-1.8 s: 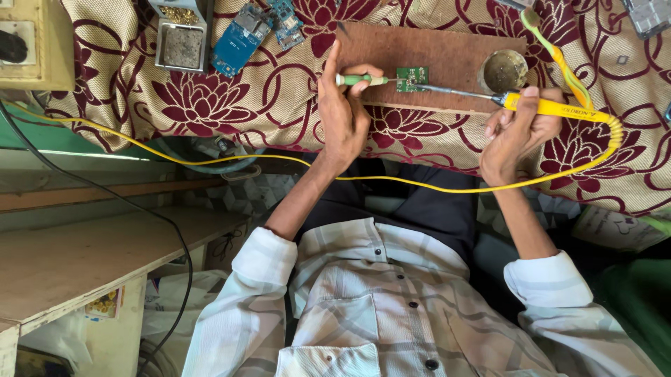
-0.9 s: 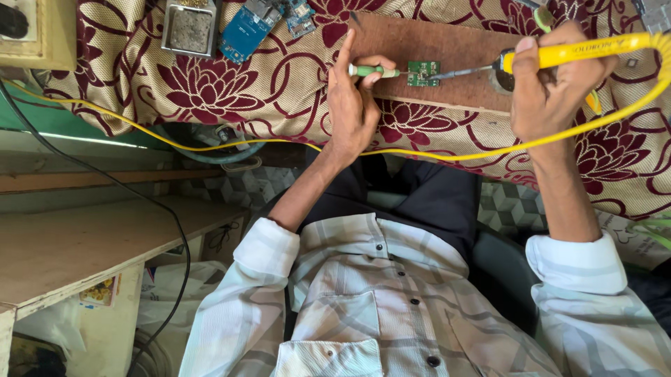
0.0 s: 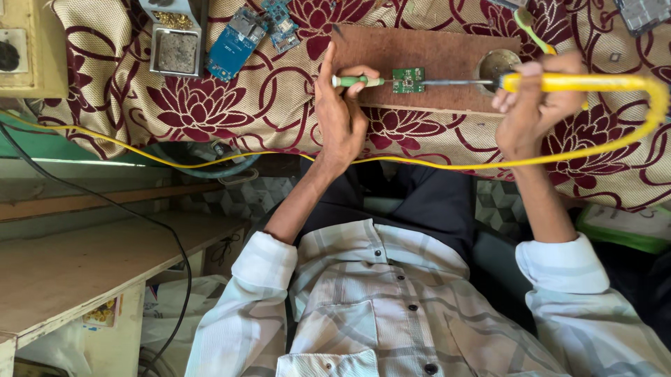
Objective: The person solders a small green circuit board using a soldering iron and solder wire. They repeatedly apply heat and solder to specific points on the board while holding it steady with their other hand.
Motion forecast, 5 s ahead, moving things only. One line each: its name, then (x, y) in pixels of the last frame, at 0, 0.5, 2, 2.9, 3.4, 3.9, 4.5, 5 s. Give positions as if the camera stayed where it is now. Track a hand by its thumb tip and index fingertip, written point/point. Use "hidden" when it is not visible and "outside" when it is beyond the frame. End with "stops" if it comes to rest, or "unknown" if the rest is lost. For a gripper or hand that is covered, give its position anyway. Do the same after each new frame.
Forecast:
yellow soldering iron: (524, 82) (519, 99) (588, 104) (558, 106) (517, 110) (515, 108) stops
small green-handled screwdriver: (359, 81) (360, 81) (365, 80) (362, 63) (370, 78) (362, 73) (370, 76) (368, 74)
small green circuit board: (408, 81) (408, 81) (408, 81) (411, 68) (421, 80) (423, 73) stops
left hand: (350, 89)/(332, 45) (350, 97)/(332, 45) (356, 77)/(347, 42) (351, 68)/(346, 46) (361, 78)/(356, 52) (354, 75)/(344, 48) (358, 74)/(349, 40) (361, 73)/(347, 38)
right hand: (533, 62)/(530, 74) (542, 88)/(528, 97) (608, 88)/(600, 105) (596, 103)/(573, 104) (542, 107)/(526, 108) (542, 101)/(525, 104) (537, 102)/(522, 108) (529, 100)/(521, 113)

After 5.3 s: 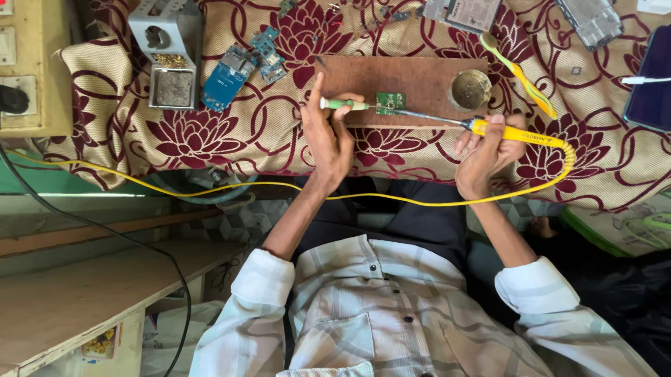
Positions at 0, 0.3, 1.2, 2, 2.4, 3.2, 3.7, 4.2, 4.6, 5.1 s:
yellow soldering iron: (482, 127) (484, 113) (481, 92) (520, 102) (554, 111) (485, 116) (483, 121) (488, 115) (492, 111) (482, 118)
small green-handled screwdriver: (346, 105) (348, 96) (349, 95) (347, 96) (350, 97) (349, 94) (353, 97) (355, 94) (358, 93) (355, 98)
left hand: (337, 102)/(323, 73) (339, 97)/(321, 65) (340, 96)/(325, 61) (335, 98)/(327, 64) (343, 100)/(331, 69) (335, 105)/(327, 66) (342, 103)/(336, 70) (346, 99)/(339, 67) (348, 98)/(339, 65) (344, 103)/(334, 64)
right hand: (497, 116)/(491, 128) (487, 99)/(490, 114) (471, 79)/(479, 97) (532, 89)/(527, 96) (572, 95)/(563, 109) (502, 113)/(490, 113) (499, 114)/(488, 117) (500, 107)/(495, 115) (497, 103)/(494, 116) (501, 104)/(489, 107)

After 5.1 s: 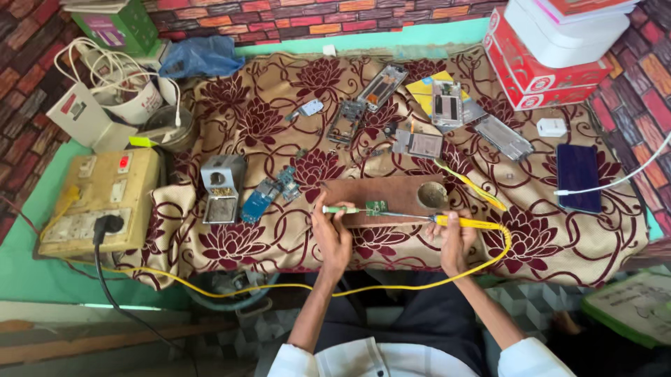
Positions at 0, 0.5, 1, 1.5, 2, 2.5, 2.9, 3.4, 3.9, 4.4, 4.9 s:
yellow soldering iron: (442, 220) (442, 218) (442, 217) (441, 216) (441, 218) (435, 218) (426, 211) (434, 222) (441, 217) (437, 213) (452, 218)
small green-handled screwdriver: (342, 209) (342, 207) (341, 208) (341, 205) (342, 207) (342, 209) (343, 207) (334, 204) (338, 216) (351, 204) (363, 196)
small green circuit board: (375, 208) (375, 208) (375, 208) (375, 208) (375, 208) (375, 208) (375, 208) (369, 202) (377, 192) (383, 197) (385, 201)
left hand: (335, 213)/(326, 189) (336, 209)/(325, 190) (336, 210)/(327, 192) (336, 210)/(325, 189) (336, 211)/(327, 194) (336, 215)/(329, 194) (336, 218)/(328, 191) (329, 206)/(321, 191) (332, 220)/(329, 212) (346, 206)/(345, 201) (355, 206)/(359, 185)
right hand: (453, 209)/(446, 212) (451, 213)/(447, 219) (448, 209)/(445, 216) (450, 211)/(445, 217) (448, 212)/(446, 219) (439, 212)/(441, 219) (426, 207)/(431, 215) (436, 215)/(438, 221) (443, 212)/(444, 218) (439, 211)/(438, 209) (457, 218)/(456, 218)

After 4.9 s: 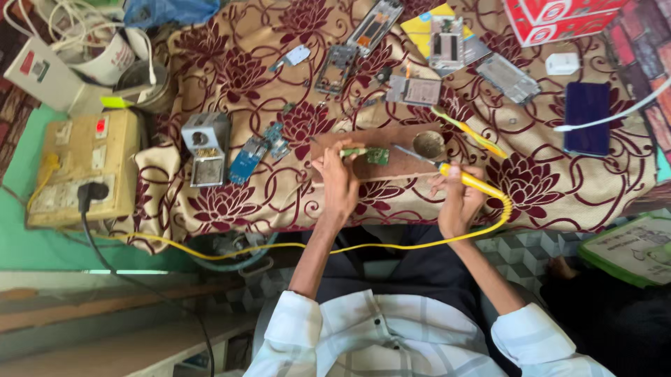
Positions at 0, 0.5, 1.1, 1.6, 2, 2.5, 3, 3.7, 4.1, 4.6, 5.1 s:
yellow soldering iron: (449, 170) (442, 181) (437, 184) (443, 181) (467, 176) (473, 169) (487, 164) (486, 152) (447, 179) (448, 175) (453, 181)
small green-handled screwdriver: (353, 152) (341, 164) (344, 163) (343, 164) (342, 166) (342, 166) (341, 165) (343, 164) (347, 168) (348, 171) (346, 174)
left hand: (346, 163)/(348, 141) (335, 166)/(330, 151) (336, 171)/(333, 146) (336, 174)/(330, 148) (336, 172)/(328, 149) (337, 173)/(324, 147) (336, 175)/(323, 147) (337, 177)/(326, 147) (342, 180)/(326, 149) (344, 184)/(327, 152) (341, 185)/(323, 157)
right hand: (454, 170)/(453, 169) (448, 181)/(446, 177) (445, 185)/(442, 186) (452, 185)/(447, 179) (475, 176)/(472, 175) (480, 159)/(477, 167) (495, 155)/(492, 166) (492, 143)/(487, 158) (460, 175)/(449, 175) (461, 172)/(452, 172) (469, 176)/(459, 178)

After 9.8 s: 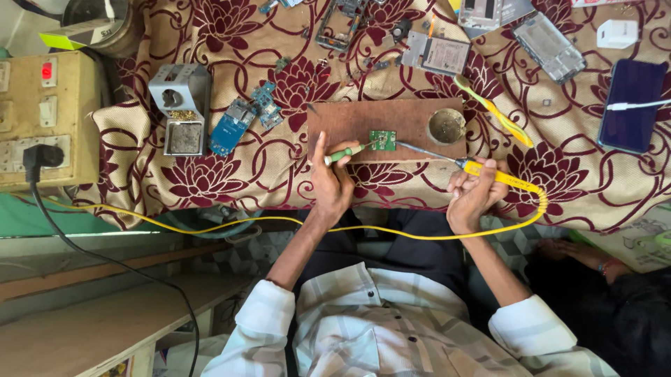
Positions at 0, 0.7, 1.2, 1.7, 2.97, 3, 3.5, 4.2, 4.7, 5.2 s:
yellow soldering iron: (473, 168) (470, 167) (469, 170) (474, 166) (475, 165) (476, 165) (473, 164) (509, 162) (534, 145) (528, 148)
right hand: (494, 163)/(479, 165) (486, 162)/(479, 169) (483, 163)/(476, 175) (493, 161)/(480, 166) (494, 160)/(479, 163) (495, 160)/(480, 163) (493, 158)/(479, 162) (535, 158)/(517, 159) (549, 133)/(542, 144) (545, 135)/(538, 147)

